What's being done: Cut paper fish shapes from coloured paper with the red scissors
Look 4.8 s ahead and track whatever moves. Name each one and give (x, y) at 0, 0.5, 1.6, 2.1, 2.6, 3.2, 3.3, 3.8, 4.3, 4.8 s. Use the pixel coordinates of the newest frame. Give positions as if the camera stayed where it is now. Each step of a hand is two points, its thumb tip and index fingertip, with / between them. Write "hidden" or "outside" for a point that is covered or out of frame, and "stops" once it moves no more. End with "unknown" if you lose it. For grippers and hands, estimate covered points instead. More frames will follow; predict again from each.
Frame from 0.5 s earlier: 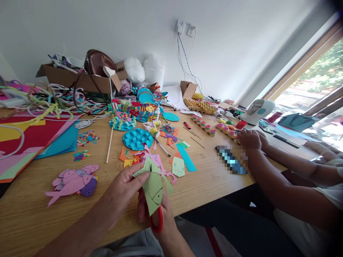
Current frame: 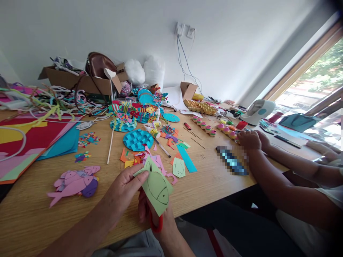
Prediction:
light green paper fish: (156, 188) (154, 188) (155, 192) (154, 185) (149, 179) (123, 165) (123, 169) (122, 185) (126, 150) (99, 155)
red-handled scissors: (155, 216) (155, 220) (156, 225) (157, 215) (155, 194) (155, 166) (157, 165) (144, 155) (154, 148) (145, 174)
left hand: (151, 171)/(152, 178) (150, 171)/(154, 175) (156, 174)/(157, 178) (157, 170)/(156, 177) (154, 169)/(154, 182) (126, 153)/(122, 150) (127, 155)/(124, 153) (135, 170)/(138, 159) (139, 166)/(135, 158) (118, 156)/(117, 165)
right hand: (146, 186)/(139, 200) (230, 125)/(221, 123) (241, 125)/(234, 125) (236, 128)/(231, 126) (147, 171)/(139, 178) (155, 157)/(146, 175) (155, 158)/(148, 171) (133, 166)/(140, 162) (140, 148)/(146, 148) (135, 164)/(132, 181)

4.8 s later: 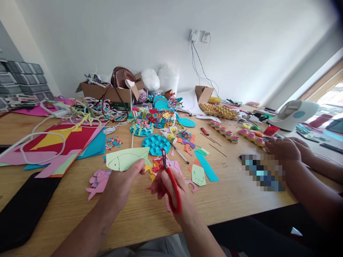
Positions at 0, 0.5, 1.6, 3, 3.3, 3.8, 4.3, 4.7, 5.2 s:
light green paper fish: (127, 158) (131, 160) (139, 162) (140, 161) (140, 162) (140, 163) (141, 161) stops
red-handled scissors: (168, 178) (161, 195) (164, 193) (165, 195) (166, 196) (166, 196) stops
left hand: (143, 160)/(142, 168) (148, 159)/(150, 166) (155, 164)/(155, 166) (154, 166)/(155, 169) (154, 166)/(155, 169) (155, 168)/(155, 172) (153, 170)/(156, 176) (154, 170)/(156, 176) (155, 172)/(156, 178)
right hand: (159, 168)/(155, 185) (152, 185)/(150, 201) (157, 183)/(155, 197) (155, 187)/(159, 202) (157, 189)/(159, 203) (158, 190)/(159, 204) (158, 192)/(160, 208) stops

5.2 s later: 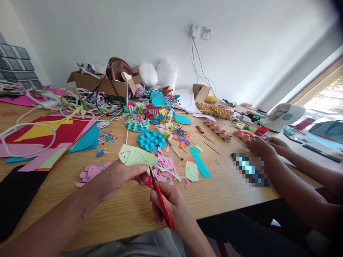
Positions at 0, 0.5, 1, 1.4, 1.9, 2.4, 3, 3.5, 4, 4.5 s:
light green paper fish: (137, 156) (134, 164) (137, 170) (141, 176) (145, 182) (147, 184) (149, 187) (147, 189) (144, 192) (141, 192)
red-handled scissors: (159, 193) (161, 197) (166, 194) (165, 192) (165, 192) (166, 191) (167, 193) stops
left hand: (149, 167)/(150, 173) (136, 145)/(140, 150) (149, 169)/(145, 172) (160, 167)/(157, 173) (162, 168)/(156, 175) (163, 168)/(158, 175) (167, 170)/(159, 179) (166, 172)/(159, 180) (163, 176)/(154, 182) (162, 177)/(154, 183)
right hand: (149, 188)/(153, 202) (150, 193)/(162, 204) (154, 190)/(163, 202) (158, 186)/(155, 200) (159, 186)/(154, 198) (161, 185)/(155, 198) (161, 186)/(156, 199) (160, 188)/(154, 200) (160, 190)/(157, 202) (160, 190)/(156, 203)

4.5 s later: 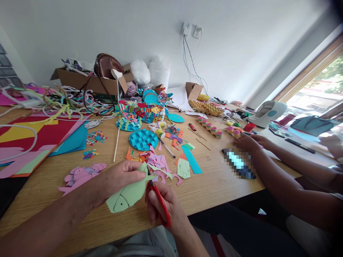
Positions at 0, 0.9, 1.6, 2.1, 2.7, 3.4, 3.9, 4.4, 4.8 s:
light green paper fish: (129, 193) (133, 192) (132, 192) (135, 193) (137, 193) (130, 185) (130, 170) (132, 174) (150, 145)
red-handled scissors: (156, 193) (160, 194) (162, 195) (162, 195) (163, 195) (162, 191) (172, 181) (157, 163) (172, 152)
left hand: (151, 176)/(143, 182) (154, 180)/(147, 184) (152, 180)/(146, 184) (156, 181)/(149, 185) (160, 180)/(149, 185) (150, 178)/(139, 178) (145, 170)/(136, 170) (144, 174)/(147, 171) (143, 145)/(144, 150)
right hand: (149, 190)/(146, 203) (152, 188)/(150, 202) (154, 189)/(152, 203) (155, 188)/(152, 203) (157, 189)/(152, 203) (155, 186)/(156, 201) (164, 175)/(164, 190) (145, 173)/(153, 168) (157, 153)/(163, 154)

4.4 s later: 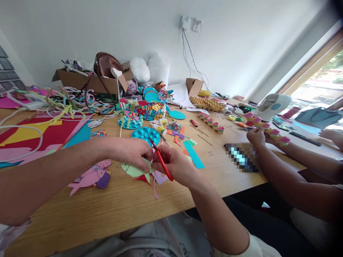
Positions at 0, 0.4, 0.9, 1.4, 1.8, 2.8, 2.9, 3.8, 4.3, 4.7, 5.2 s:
light green paper fish: (136, 168) (152, 141) (137, 142) (138, 141) (141, 143) (142, 145) (142, 145) (144, 148) (147, 150) stops
red-handled scissors: (160, 158) (174, 148) (166, 176) (158, 186) stops
left hand: (147, 169)/(150, 166) (145, 140)/(147, 146) (143, 152)/(138, 159) (145, 153)/(142, 159) (149, 156)/(147, 159) (149, 157)/(147, 160) (149, 156)/(146, 161) (146, 155)/(145, 160) (149, 157)/(148, 161) (150, 159)/(149, 164) (150, 159)/(149, 164)
right hand: (148, 168)/(156, 163) (160, 148)/(166, 150) (154, 166)/(154, 183) (146, 179)/(149, 196) (148, 178)/(148, 193) (148, 180)/(150, 195) (148, 181)/(151, 196) (147, 183)/(153, 197) (148, 184)/(153, 198) (148, 183)/(153, 197) (146, 185)/(154, 195)

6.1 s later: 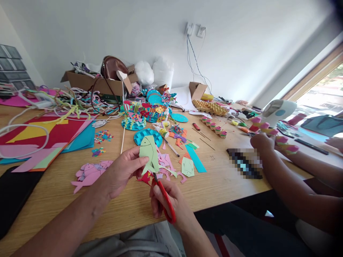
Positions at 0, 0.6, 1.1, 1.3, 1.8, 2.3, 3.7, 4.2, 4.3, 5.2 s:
light green paper fish: (149, 155) (149, 155) (147, 157) (147, 157) (146, 157) (148, 160) (149, 164) (148, 164) stops
left hand: (153, 158)/(150, 160) (155, 163)/(150, 165) (156, 162)/(150, 168) (155, 163)/(150, 168) (153, 163)/(147, 171) (155, 167)/(148, 175) (154, 166)/(150, 174) (154, 166)/(150, 172) (155, 167)/(151, 173) (153, 165)/(148, 174)

